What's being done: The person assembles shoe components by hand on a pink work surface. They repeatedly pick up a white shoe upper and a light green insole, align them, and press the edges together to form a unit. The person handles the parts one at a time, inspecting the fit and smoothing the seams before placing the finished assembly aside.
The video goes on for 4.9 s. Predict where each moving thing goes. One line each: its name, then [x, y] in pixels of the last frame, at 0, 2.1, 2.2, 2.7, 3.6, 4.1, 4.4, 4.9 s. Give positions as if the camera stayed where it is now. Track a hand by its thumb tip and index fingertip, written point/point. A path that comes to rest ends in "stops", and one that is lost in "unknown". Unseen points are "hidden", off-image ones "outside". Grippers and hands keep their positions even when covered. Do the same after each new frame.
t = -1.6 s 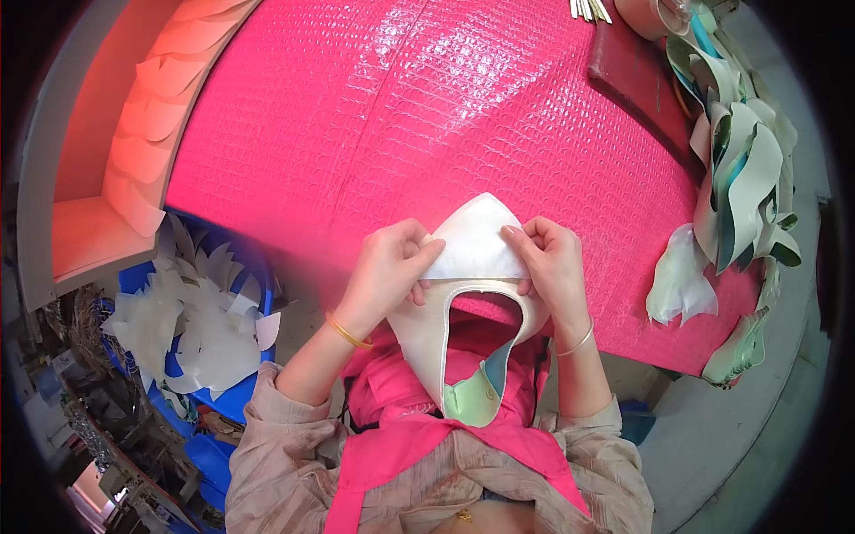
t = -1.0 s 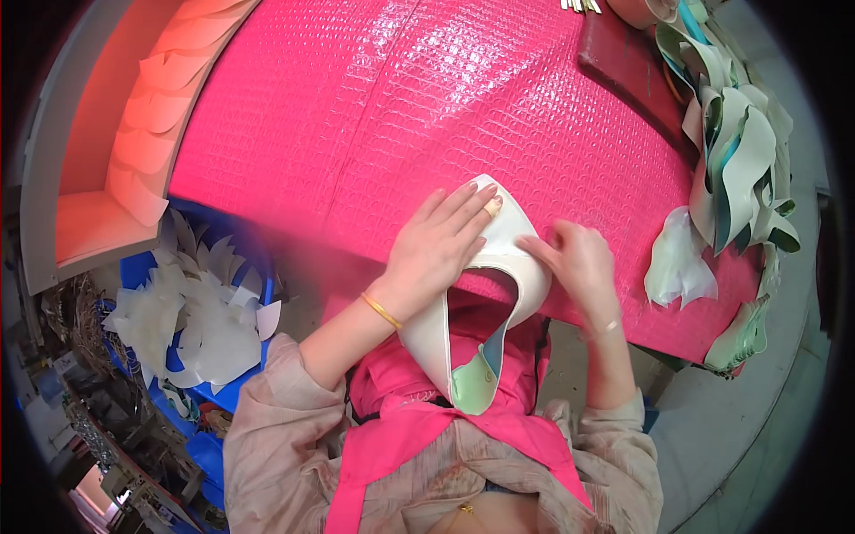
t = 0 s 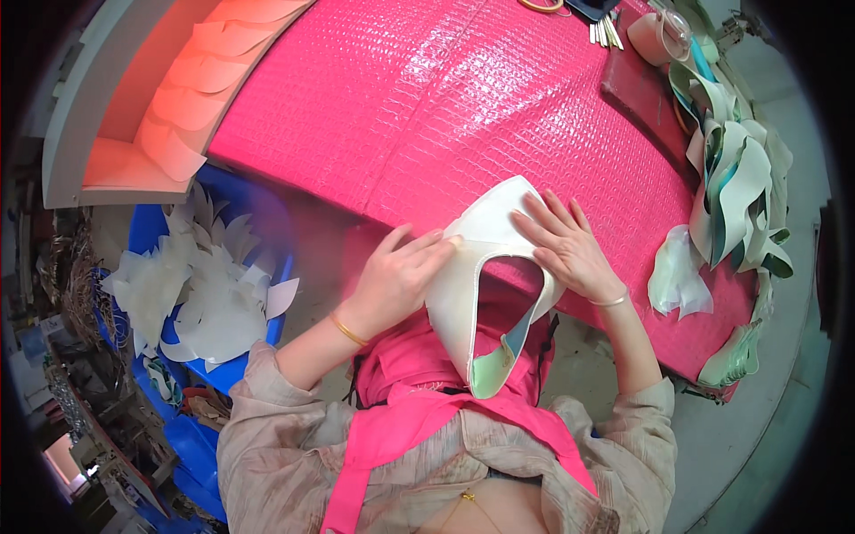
white and mint green shoe upper with teal lining: [457, 283] [490, 136] [604, 159] [634, 93] [645, 126] [646, 112] [698, 74] [598, 109]
white triangular toe reinforcement piece: [500, 215] [530, 83] [584, 96] [632, 37] [610, 170] [604, 170] [607, 110] [603, 44]
white curved heel reinforcement piece: hidden [688, 208] [703, 190] [699, 105] [692, 80] [688, 69] [738, 75] [605, 178]
left hand: [433, 266]/[453, 240] [515, 255]/[525, 205] [561, 253]/[546, 220] [638, 51]/[663, 111] [704, 8]/[694, 49] [702, 10]/[689, 56] [706, 99]/[706, 88] [561, 199]/[575, 186]
right hand: [533, 252]/[517, 215] [729, 206]/[722, 164] [702, 216]/[722, 178] [700, 134]/[736, 100] [667, 149]/[728, 124] [634, 126]/[692, 120] [668, 143]/[689, 131] [645, 162]/[652, 151]

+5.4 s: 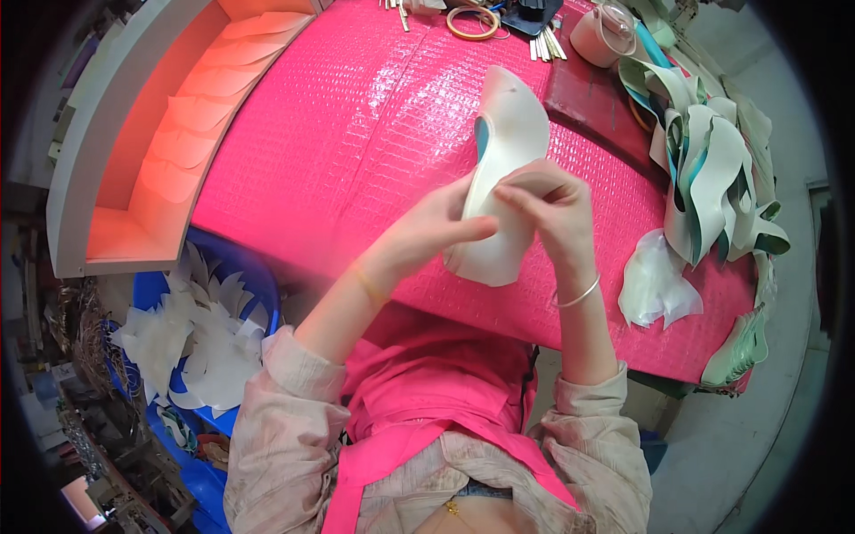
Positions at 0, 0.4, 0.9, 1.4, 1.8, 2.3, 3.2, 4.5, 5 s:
white and mint green shoe upper with teal lining: [510, 150] [529, 161] [522, 140] [518, 127] [529, 128] [531, 113] [424, 163] [511, 125] [543, 81]
white triangular toe reinforcement piece: [508, 84] [518, 76] [550, 80] [529, 74] [542, 68] [439, 68] hidden [485, 231] [425, 16]
white curved heel reinforcement piece: [494, 243] [501, 246] [512, 195] [499, 156] [512, 168] [565, 186] [373, 106] hidden hidden
left hand: [499, 231]/[510, 184] [499, 251]/[496, 193] [490, 186]/[501, 187] [447, 106]/[471, 124] [486, 163]/[489, 171] [546, 254]/[540, 234] [356, 138]/[347, 127] outside/[504, 22] [538, 189]/[558, 162]
right hand: [501, 187]/[510, 178] [518, 188]/[522, 159] [566, 121]/[521, 128] [501, 198]/[486, 190] [528, 194]/[510, 186] [602, 155]/[564, 157] [438, 167]/[444, 142] [521, 82]/[533, 35] [627, 82]/[590, 83]

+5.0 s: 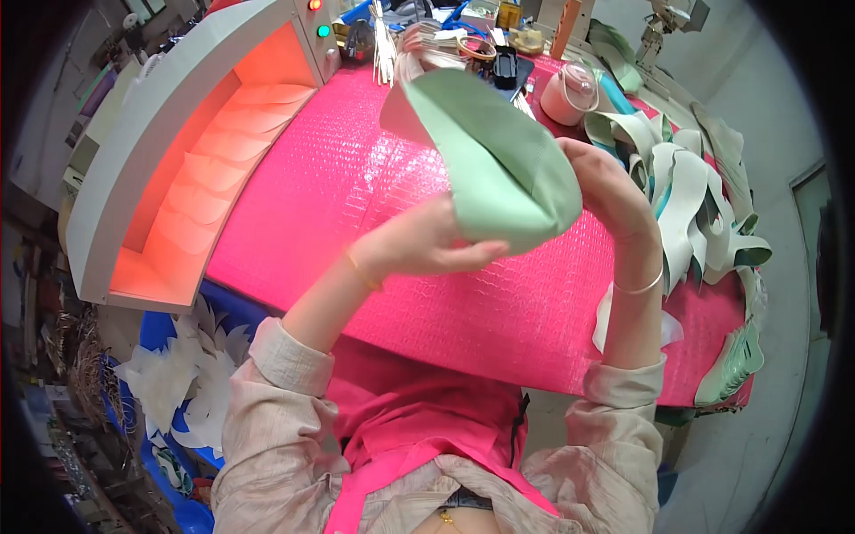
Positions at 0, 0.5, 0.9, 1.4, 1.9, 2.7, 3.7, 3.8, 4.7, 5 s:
white and mint green shoe upper with teal lining: [497, 160] [464, 220] [451, 262] [424, 251] [410, 189] [421, 236] [413, 254] [412, 252] [424, 253] [428, 246]
left hand: [494, 250]/[513, 226] [441, 262]/[476, 236] [405, 276]/[421, 260] [443, 324]/[445, 303] [449, 259]/[445, 250] [443, 287]/[436, 277] [449, 316]/[452, 291] [451, 314]/[455, 289] [490, 310]/[492, 284] [501, 302]/[503, 277]
right hand: [566, 149]/[539, 154] [489, 154]/[493, 171] [487, 264]/[500, 253] [448, 311]/[441, 279] [510, 245]/[504, 238] [471, 279]/[474, 266] [466, 281]/[470, 267] [469, 279]/[472, 265] [500, 266]/[494, 254] [506, 260]/[504, 253]

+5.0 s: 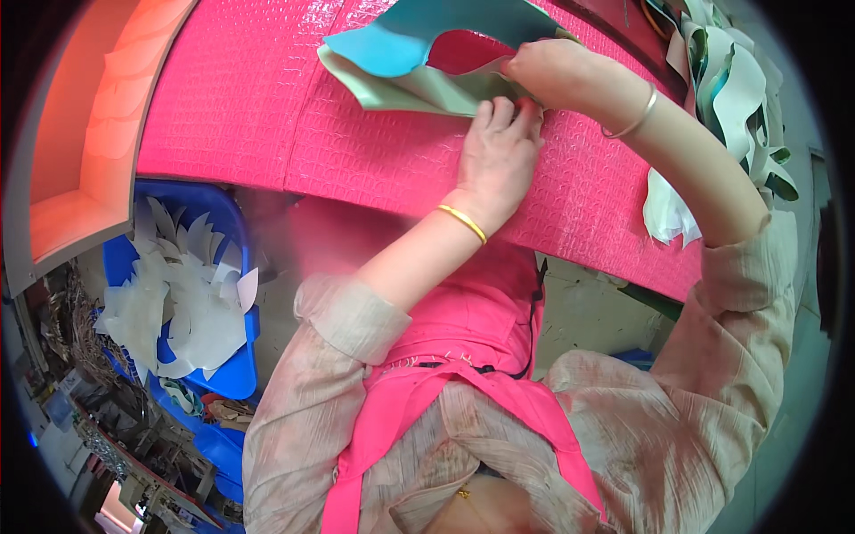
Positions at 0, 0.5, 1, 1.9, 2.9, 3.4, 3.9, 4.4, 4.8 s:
white and mint green shoe upper with teal lining: [427, 64] [572, 50] [543, 50] [538, 55] [495, 61] [529, 51] [504, 69] [518, 69] [523, 56]
white triangular toe reinforcement piece: hidden hidden hidden [591, 12] [544, 2] [565, 6] [583, 11] [586, 10] hidden
left hand: [533, 142]/[538, 109] [539, 126]/[536, 118] [542, 133]/[546, 105] [460, 142]/[456, 135] [462, 151]/[475, 121] [482, 150]/[491, 122] [475, 166]/[482, 129] [493, 155]/[500, 122] [513, 156]/[518, 121]
right hand: [537, 89]/[535, 80] [594, 91]/[573, 69] [568, 69]/[563, 64] [549, 104]/[532, 72] [483, 99]/[470, 78] [530, 99]/[517, 80] [498, 104]/[489, 86] [502, 92]/[490, 82] [521, 86]/[508, 74]

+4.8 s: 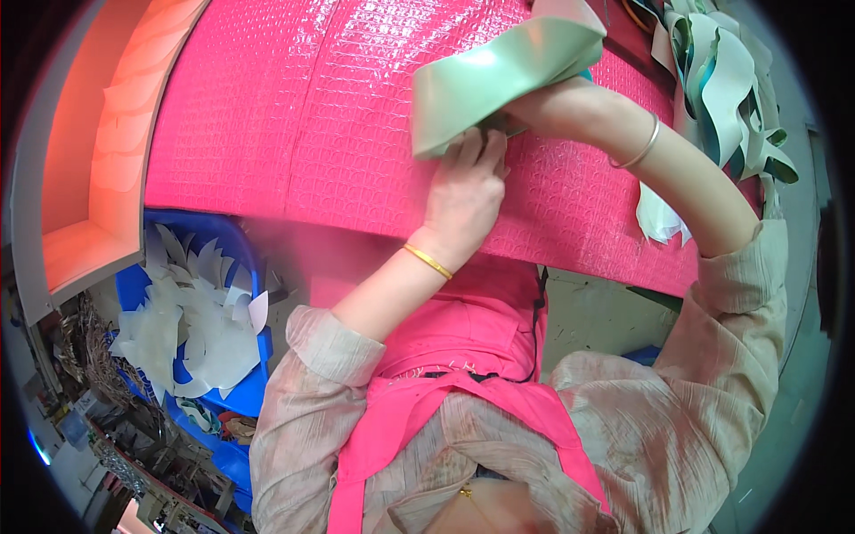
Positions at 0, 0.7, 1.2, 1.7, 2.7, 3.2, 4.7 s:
white and mint green shoe upper with teal lining: [501, 73] [501, 76] [505, 73] [508, 79] [474, 110] [470, 84] [334, 195]
left hand: [500, 173]/[502, 139] [524, 160]/[523, 123] [551, 157]/[535, 114] [434, 179]/[425, 162] [478, 216]/[474, 168] [519, 214]/[516, 167] [280, 176]/[262, 188]
right hand: [501, 104]/[488, 92] [526, 88]/[514, 75] [536, 84]/[520, 69] [482, 175]/[469, 123] [567, 207]/[554, 179] [569, 209]/[563, 184] [375, 149]/[360, 132]

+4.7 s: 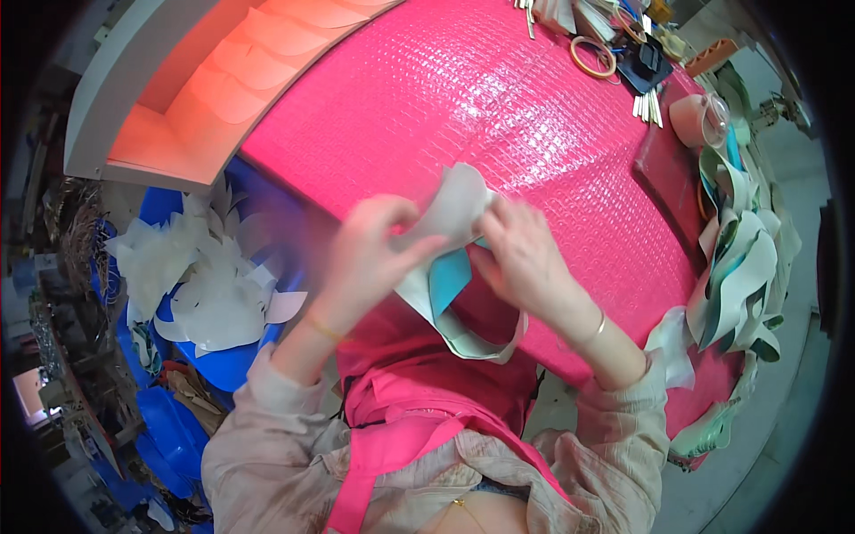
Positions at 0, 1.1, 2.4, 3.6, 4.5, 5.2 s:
white and mint green shoe upper with teal lining: [452, 260] [568, 239] [537, 269] [513, 281] [515, 306] [522, 298]
white triangular toe reinforcement piece: [456, 204] [562, 181] [549, 220] hidden hidden hidden
left hand: [424, 223]/[400, 222] [548, 242]/[548, 230] [519, 355]/[524, 338] [502, 327]/[510, 295] [509, 294]/[525, 262] [525, 280]/[541, 255]
right hand: [492, 239]/[490, 222] [585, 248]/[583, 240] [565, 263]/[551, 233] [517, 254]/[517, 243] [523, 245]/[523, 226] [550, 242]/[553, 221]

